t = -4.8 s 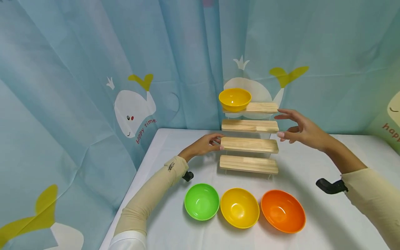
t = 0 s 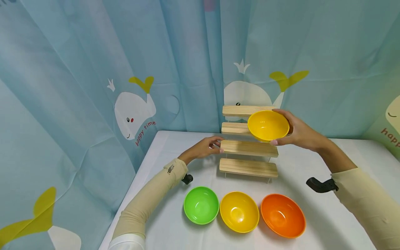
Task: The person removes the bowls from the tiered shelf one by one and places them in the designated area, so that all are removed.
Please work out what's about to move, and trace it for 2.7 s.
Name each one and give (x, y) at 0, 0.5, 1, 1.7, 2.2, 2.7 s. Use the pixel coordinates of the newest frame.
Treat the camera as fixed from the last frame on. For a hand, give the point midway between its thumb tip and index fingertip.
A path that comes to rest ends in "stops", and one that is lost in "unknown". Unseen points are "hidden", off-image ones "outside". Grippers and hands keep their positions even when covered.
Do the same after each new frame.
yellow plastic bowl: hidden (283, 145) (298, 167) (323, 198) (326, 211) hidden

